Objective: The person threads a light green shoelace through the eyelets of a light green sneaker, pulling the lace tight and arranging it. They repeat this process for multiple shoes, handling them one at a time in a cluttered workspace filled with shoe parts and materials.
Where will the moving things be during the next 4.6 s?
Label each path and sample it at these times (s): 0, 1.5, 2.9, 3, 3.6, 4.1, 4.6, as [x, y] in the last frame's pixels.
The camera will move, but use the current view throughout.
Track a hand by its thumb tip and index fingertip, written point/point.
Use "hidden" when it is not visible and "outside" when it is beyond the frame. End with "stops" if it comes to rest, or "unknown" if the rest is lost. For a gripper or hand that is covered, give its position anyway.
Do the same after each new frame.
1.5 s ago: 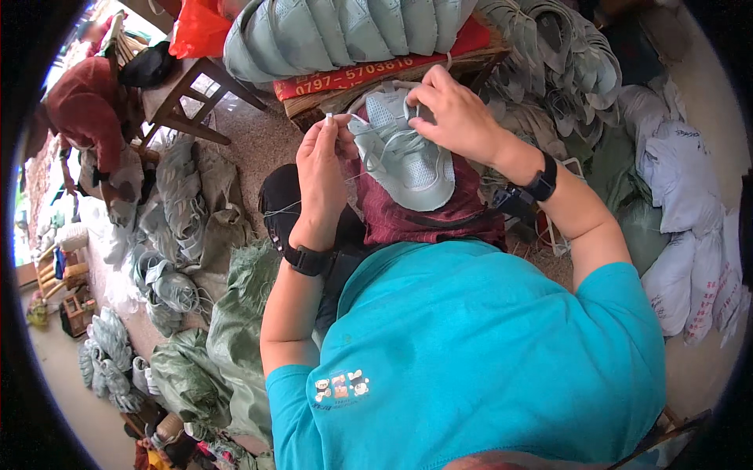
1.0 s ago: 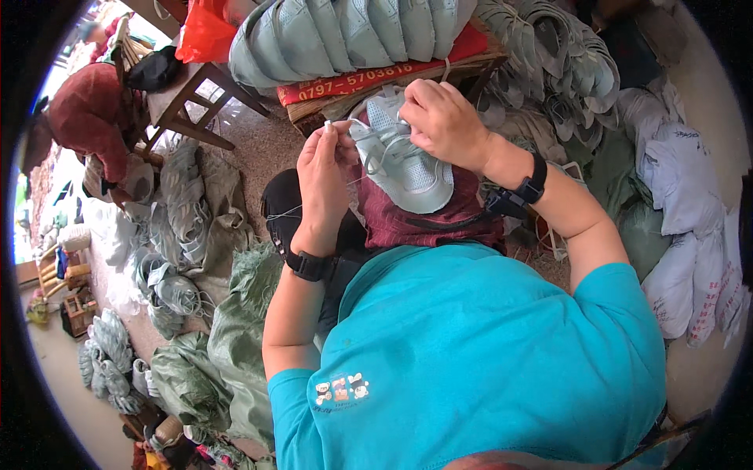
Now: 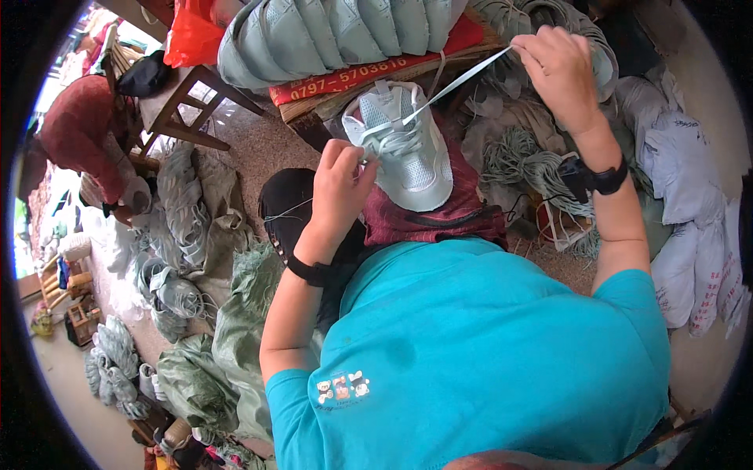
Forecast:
light green shoelace: [412, 121] [395, 137] stops
left hand: [371, 163]/[364, 154] [350, 139]/[345, 142] [205, 202]/[201, 193] [220, 184]/[213, 175] [362, 139]/[352, 132] [363, 135]/[362, 118] [358, 138]/[353, 130]
right hand: [521, 48]/[520, 43] [426, 123]/[428, 125] [553, 97]/[546, 91] [527, 92]/[519, 86] [425, 113]/[419, 103] [427, 104]/[412, 96] [425, 113]/[425, 101]

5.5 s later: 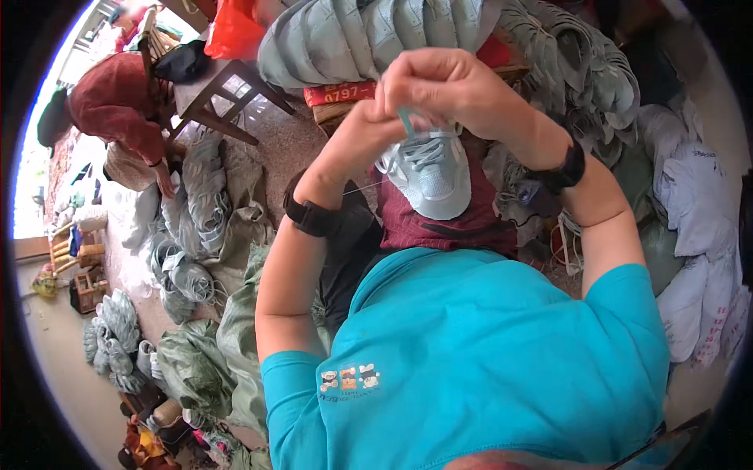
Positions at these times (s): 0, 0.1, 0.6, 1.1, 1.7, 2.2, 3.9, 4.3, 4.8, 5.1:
light green sneaker upper: [426, 159] [426, 159] [426, 159] [427, 156] [427, 156] [429, 158] [414, 169] [399, 178] [415, 166] [417, 171]
light green shoelace: [418, 143] [420, 137] [420, 147] [421, 149] [422, 148] [425, 147] [413, 158] [412, 164] [416, 157] [406, 162]
light green sneaker upper: hidden hidden hidden hidden hidden hidden hidden [306, 214] [275, 232] [213, 194]
left hand: [412, 109]/[415, 120] [368, 77]/[392, 84] [366, 135]/[376, 144] [378, 140]/[386, 152] [379, 144]/[382, 157] [390, 136]/[379, 141] [273, 196]/[280, 195] [314, 238]/[327, 240] [271, 241]/[268, 236] [221, 232]/[199, 217]
right hand: [402, 84]/[395, 99] [431, 50]/[409, 50] [461, 112]/[456, 113] [448, 118]/[441, 106] [454, 117]/[447, 108] [448, 111]/[453, 113] [402, 130]/[393, 121] [414, 145]/[413, 141] [436, 166]/[437, 159] [431, 182]/[433, 177]

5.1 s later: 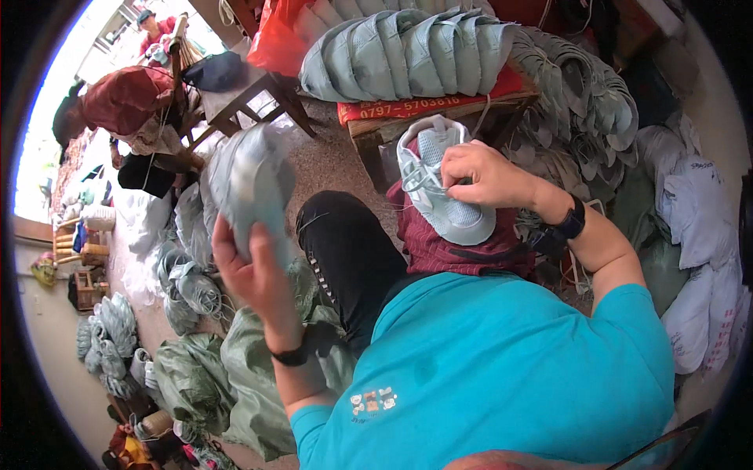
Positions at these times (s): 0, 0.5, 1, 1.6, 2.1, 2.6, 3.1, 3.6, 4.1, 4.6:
light green sneaker upper: [445, 180] [478, 243] hidden hidden hidden hidden hidden hidden hidden hidden
light green sneaker upper: [249, 188] [452, 157] [453, 179] [446, 177] [438, 176] [443, 175] [441, 175] [441, 174] [447, 173] [455, 164]
light green shoelace: hidden hidden hidden hidden hidden hidden hidden hidden [560, 218] [510, 205]
left hand: [255, 226]/[232, 211] [480, 203]/[449, 151] [439, 154]/[408, 118] [436, 157]/[413, 118] [429, 154]/[401, 119] [433, 153]/[404, 117] [428, 154]/[401, 120] [429, 154]/[402, 121] [435, 156]/[407, 122] [509, 231]/[513, 190]
right hand: [455, 193]/[457, 188] [506, 177]/[500, 181] [483, 159]/[486, 144] [452, 149]/[461, 119] [548, 222]/[548, 220] [561, 220]/[562, 215] [557, 220]/[561, 218] [560, 218]/[564, 220] [561, 211]/[564, 218] [525, 202]/[524, 200]

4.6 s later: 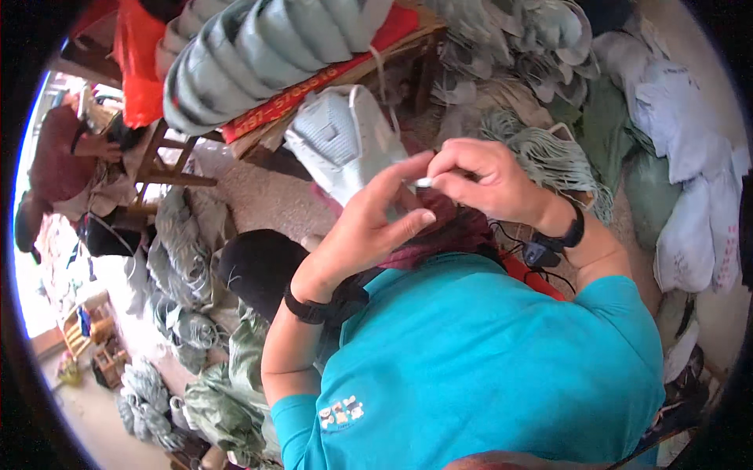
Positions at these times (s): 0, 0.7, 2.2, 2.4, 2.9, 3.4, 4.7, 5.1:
light green shoelace: [424, 183] [386, 183] [358, 159] [358, 156] [350, 166] [344, 166] [443, 148] [379, 150]
left hand: [427, 219]/[424, 163] [374, 193]/[385, 195] [362, 179]/[352, 162] [358, 167]/[349, 156] [353, 170]/[343, 162] [332, 172]/[327, 168] [339, 174]/[344, 183] [340, 163]/[348, 178]
right hand: [443, 175]/[441, 172] [408, 128]/[389, 115] [370, 159]/[371, 156] [369, 158]/[366, 156] [365, 158]/[364, 150] [356, 158]/[355, 150] [571, 154]/[567, 151] [427, 121]/[424, 121]

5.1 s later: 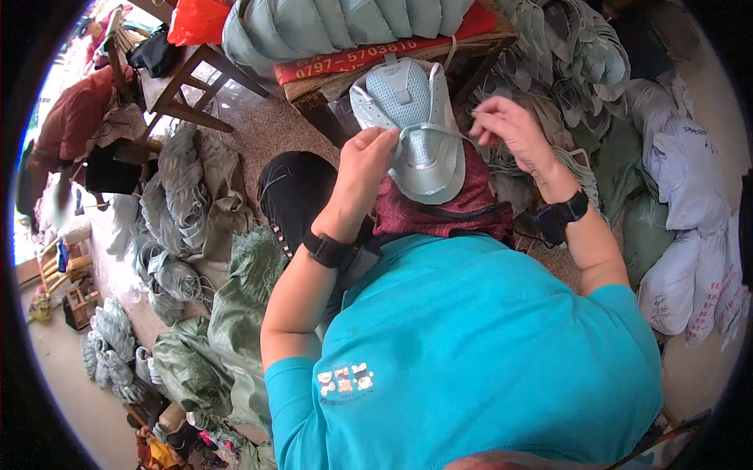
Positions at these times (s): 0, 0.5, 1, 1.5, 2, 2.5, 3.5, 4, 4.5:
light green shoelace: [433, 129] [412, 129] [407, 129] [428, 124] [432, 119] stops
left hand: [395, 132]/[397, 149] [384, 143]/[387, 118] [397, 130]/[387, 126] [401, 92]/[399, 95] [411, 112]/[408, 112] [402, 103]/[408, 118] [418, 115]/[417, 117] [423, 128]/[419, 120] [388, 104]/[396, 111]
right hand: [482, 114]/[477, 114] [436, 122]/[436, 119] [425, 130]/[422, 117] [453, 120]/[432, 100] [443, 127]/[430, 101] [446, 131]/[436, 85] [444, 128]/[437, 108] [442, 124]/[441, 106] [428, 111]/[437, 109]

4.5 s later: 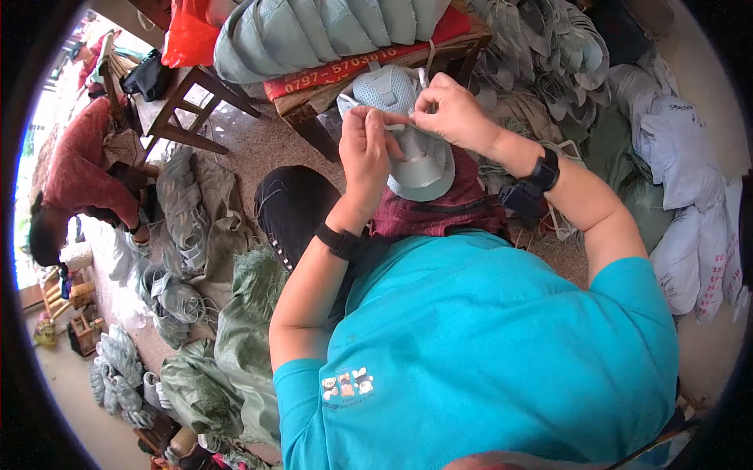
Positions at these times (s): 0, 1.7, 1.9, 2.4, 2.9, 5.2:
light green shoelace: [414, 121] [388, 99] [381, 87] [371, 102] [425, 100] [283, 98]
left hand: [374, 110]/[382, 116] [374, 92]/[376, 91] [381, 93]/[375, 84] [341, 81]/[365, 70] [443, 213]/[448, 251] [180, 116]/[192, 111]
right hand: [413, 114]/[422, 112] [388, 80]/[386, 87] [388, 89]/[384, 85] [315, 21]/[312, 20] unknown

